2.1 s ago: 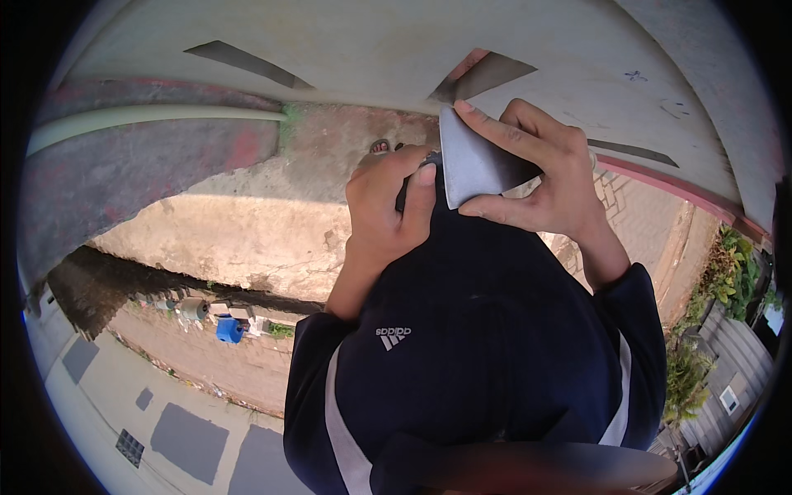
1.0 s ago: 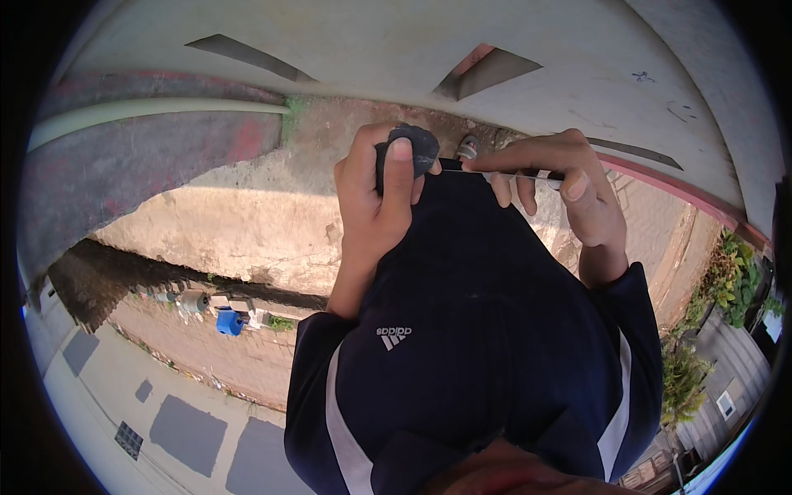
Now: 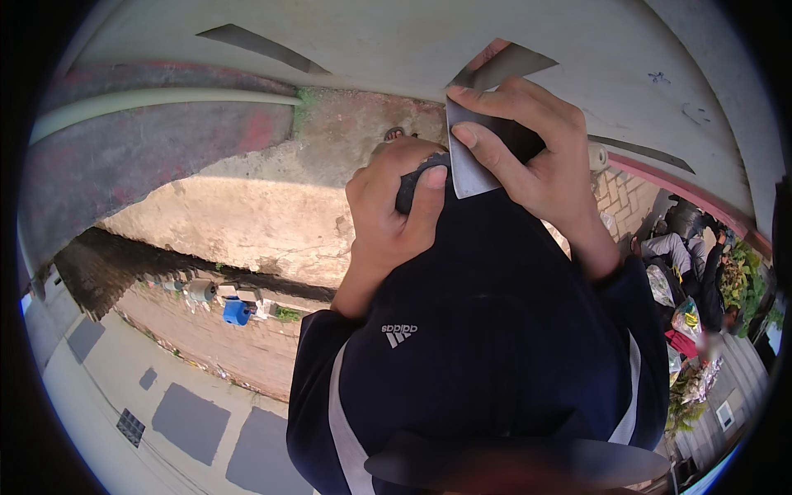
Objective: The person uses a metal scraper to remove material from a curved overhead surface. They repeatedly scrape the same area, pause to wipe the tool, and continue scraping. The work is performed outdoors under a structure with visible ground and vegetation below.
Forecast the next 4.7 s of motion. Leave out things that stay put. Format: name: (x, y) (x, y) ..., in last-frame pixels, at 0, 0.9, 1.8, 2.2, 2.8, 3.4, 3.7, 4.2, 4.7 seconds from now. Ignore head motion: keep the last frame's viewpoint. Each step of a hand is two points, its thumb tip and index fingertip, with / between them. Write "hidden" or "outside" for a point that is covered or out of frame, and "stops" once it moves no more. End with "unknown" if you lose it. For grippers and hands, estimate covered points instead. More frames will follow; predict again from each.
metal scraper with wooden handle: (485, 144) (501, 139) (483, 135) (484, 168) (500, 129) (492, 172) (500, 118) (486, 177) (497, 120)
dark gray sandpaper piece: (423, 181) (446, 148) (434, 148) (438, 166) (464, 182) (444, 160) (469, 174) (444, 151) (469, 177)
left hand: (440, 168)/(433, 154) (442, 136)/(445, 120) (423, 138)/(429, 136) (435, 158)/(433, 152) (452, 170)/(451, 168) (438, 148)/(443, 149) (457, 160)/(457, 161) (433, 142)/(442, 141) (461, 159)/(461, 160)
right hand: (464, 142)/(461, 98) (480, 118)/(472, 91) (462, 111)/(470, 82) (452, 134)/(460, 117) (473, 92)/(477, 80) (461, 147)/(464, 135) (475, 84)/(476, 82) (463, 145)/(471, 137) (475, 81)/(483, 86)

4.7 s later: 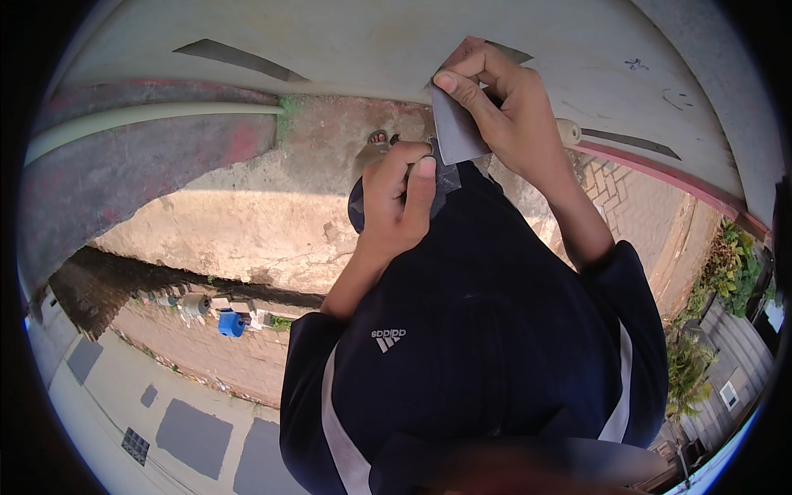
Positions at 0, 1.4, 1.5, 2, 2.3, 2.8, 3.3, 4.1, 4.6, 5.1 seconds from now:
metal scraper with wooden handle: (465, 119) (550, 144) (548, 145) (531, 133) (487, 113) (458, 123) (468, 107) (481, 87) (467, 113) (477, 97)
dark gray sandpaper piece: (439, 178) (396, 152) (397, 153) (390, 149) (394, 145) (404, 141) (431, 162) (425, 189) (397, 127) (425, 152)
left hand: (429, 161)/(430, 161) (385, 124)/(390, 125) (384, 126)/(388, 125) (367, 117)/(371, 109) (378, 108)/(386, 108) (413, 141)/(412, 134) (426, 160)/(420, 155) (419, 193)/(417, 176) (384, 116)/(389, 107) (421, 135)/(421, 129)
right hand: (439, 81)/(450, 86) (521, 94)/(522, 117) (517, 95)/(518, 118) (500, 84)/(493, 111) (501, 87)/(456, 93) (429, 133)/(439, 73) (434, 119)/(449, 67) (461, 73)/(461, 44) (455, 106)/(443, 106) (464, 101)/(476, 45)

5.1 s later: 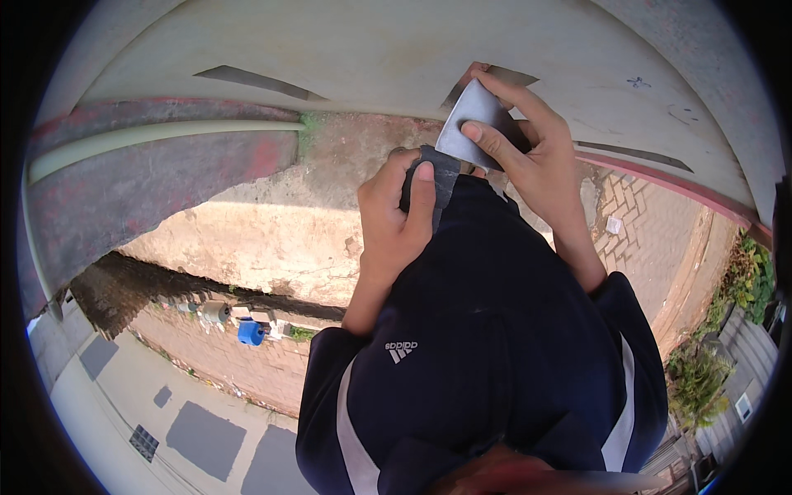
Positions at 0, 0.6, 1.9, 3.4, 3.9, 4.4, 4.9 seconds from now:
metal scraper with wooden handle: (480, 129) (463, 179) (468, 180) (492, 171) (461, 189) (451, 213) (513, 251)
dark gray sandpaper piece: (432, 183) (415, 185) (422, 194) (465, 120) (433, 147) (406, 166) (475, 205)
left hand: (428, 167)/(428, 160) (420, 165)/(423, 156) (430, 176)/(433, 165) (338, 154)/(337, 121) (339, 164)/(331, 152) (338, 187)/(360, 141) (474, 229)/(470, 175)
right hand: (467, 133)/(478, 76) (443, 227)/(435, 129) (452, 222)/(438, 126) (469, 215)/(467, 135) (442, 226)/(436, 155) (469, 229)/(413, 161) (535, 249)/(478, 193)

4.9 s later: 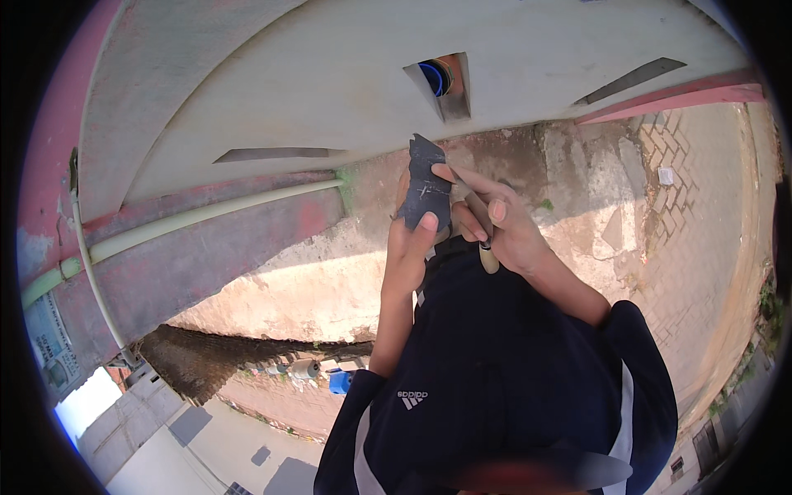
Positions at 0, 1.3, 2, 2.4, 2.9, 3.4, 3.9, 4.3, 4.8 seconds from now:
metal scraper with wooden handle: (480, 215) (520, 243) (481, 252) (500, 231) (498, 261) (513, 263) (528, 240) (520, 248) (521, 250)
dark gray sandpaper piece: (426, 186) (466, 260) (443, 280) (451, 279) (443, 297) (453, 280) (451, 266) (458, 274) (463, 289)
left hand: (426, 206)/(424, 163) (482, 242)/(476, 236) (464, 256)/(460, 244) (464, 260)/(460, 248) (451, 279)/(445, 266) (481, 267)/(467, 249) (481, 251)/(469, 237) (487, 253)/(473, 243) (487, 261)/(475, 252)
right hand: (488, 202)/(435, 175) (502, 280)/(503, 203) (467, 287)/(457, 213) (477, 287)/(469, 210) (490, 301)/(470, 225) (504, 316)/(482, 226) (512, 294)/(495, 204) (505, 305)/(488, 206) (497, 305)/(492, 214)

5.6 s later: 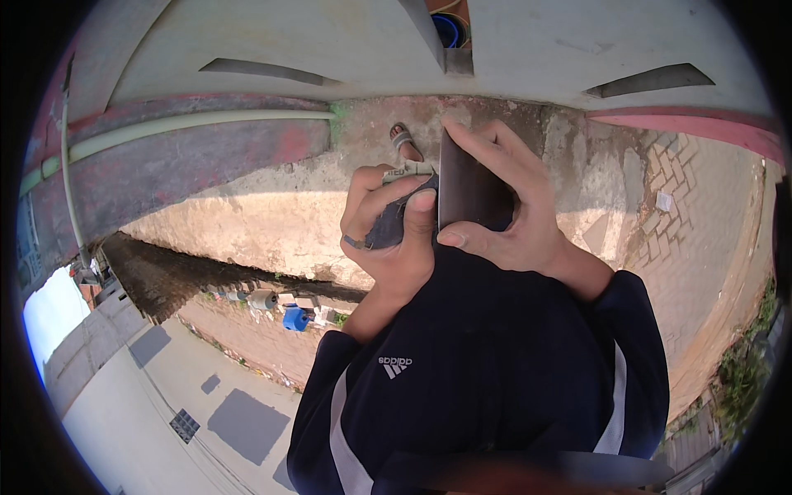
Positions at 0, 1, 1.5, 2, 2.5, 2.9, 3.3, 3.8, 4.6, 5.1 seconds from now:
metal scraper with wooden handle: (473, 189) (463, 216) (474, 198) (588, 163) (571, 176) (567, 175) (567, 182) (539, 188) (531, 183) (533, 175)
dark gray sandpaper piece: (391, 219) (384, 213) (391, 215) (393, 193) (447, 173) (462, 172) (456, 165) (450, 178) (443, 163) (444, 170)
left hand: (432, 189)/(419, 175) (422, 188)/(412, 176) (429, 189)/(419, 178) (422, 174)/(414, 164) (490, 156)/(480, 141) (506, 155)/(498, 143) (498, 146)/(495, 137) (496, 153)/(487, 140) (486, 141)/(482, 125) (490, 144)/(482, 128)
right hand: (436, 250)/(446, 130) (435, 271)/(438, 145) (439, 257)/(446, 145) (659, 141)/(530, 112) (627, 128)/(525, 132) (621, 127)/(518, 138) (640, 182)/(513, 138) (488, 255)/(526, 132) (486, 244)/(523, 126) (483, 244)/(525, 118)

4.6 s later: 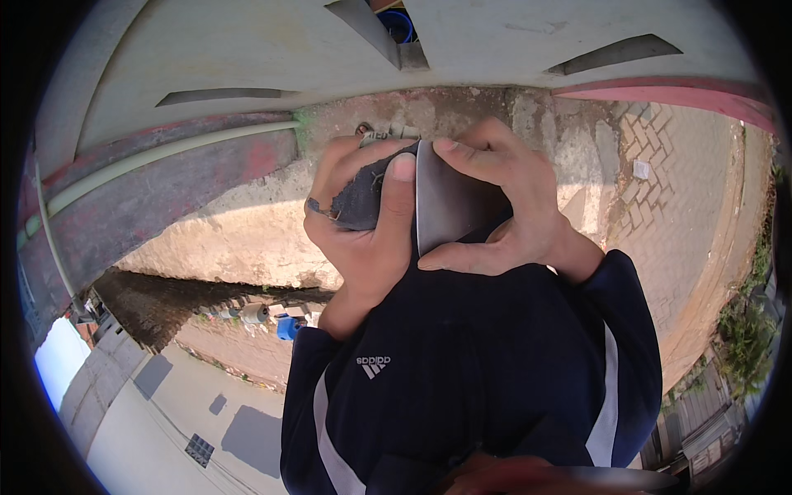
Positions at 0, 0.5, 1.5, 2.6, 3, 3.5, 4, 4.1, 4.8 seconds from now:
metal scraper with wooden handle: (457, 202) (458, 193) (472, 179) (501, 177) (496, 171) (498, 161) (508, 155) (509, 155) (511, 174)
dark gray sandpaper piece: (365, 194) (366, 201) (384, 234) (419, 235) (417, 223) (416, 215) (421, 209) (422, 208) (433, 210)
left hand: (407, 164)/(402, 147) (410, 167)/(401, 151) (430, 200)/(418, 183) (477, 236)/(461, 214) (479, 233)/(463, 208) (480, 224)/(465, 196) (482, 216)/(467, 190) (484, 215)/(469, 190) (490, 234)/(482, 209)
right hand: (423, 264)/(437, 147) (420, 263)/(438, 137) (428, 246)/(464, 127) (480, 232)/(475, 126) (477, 228)/(470, 121) (479, 209)/(473, 108) (480, 205)/(485, 105) (482, 207)/(486, 106) (493, 228)/(493, 112)

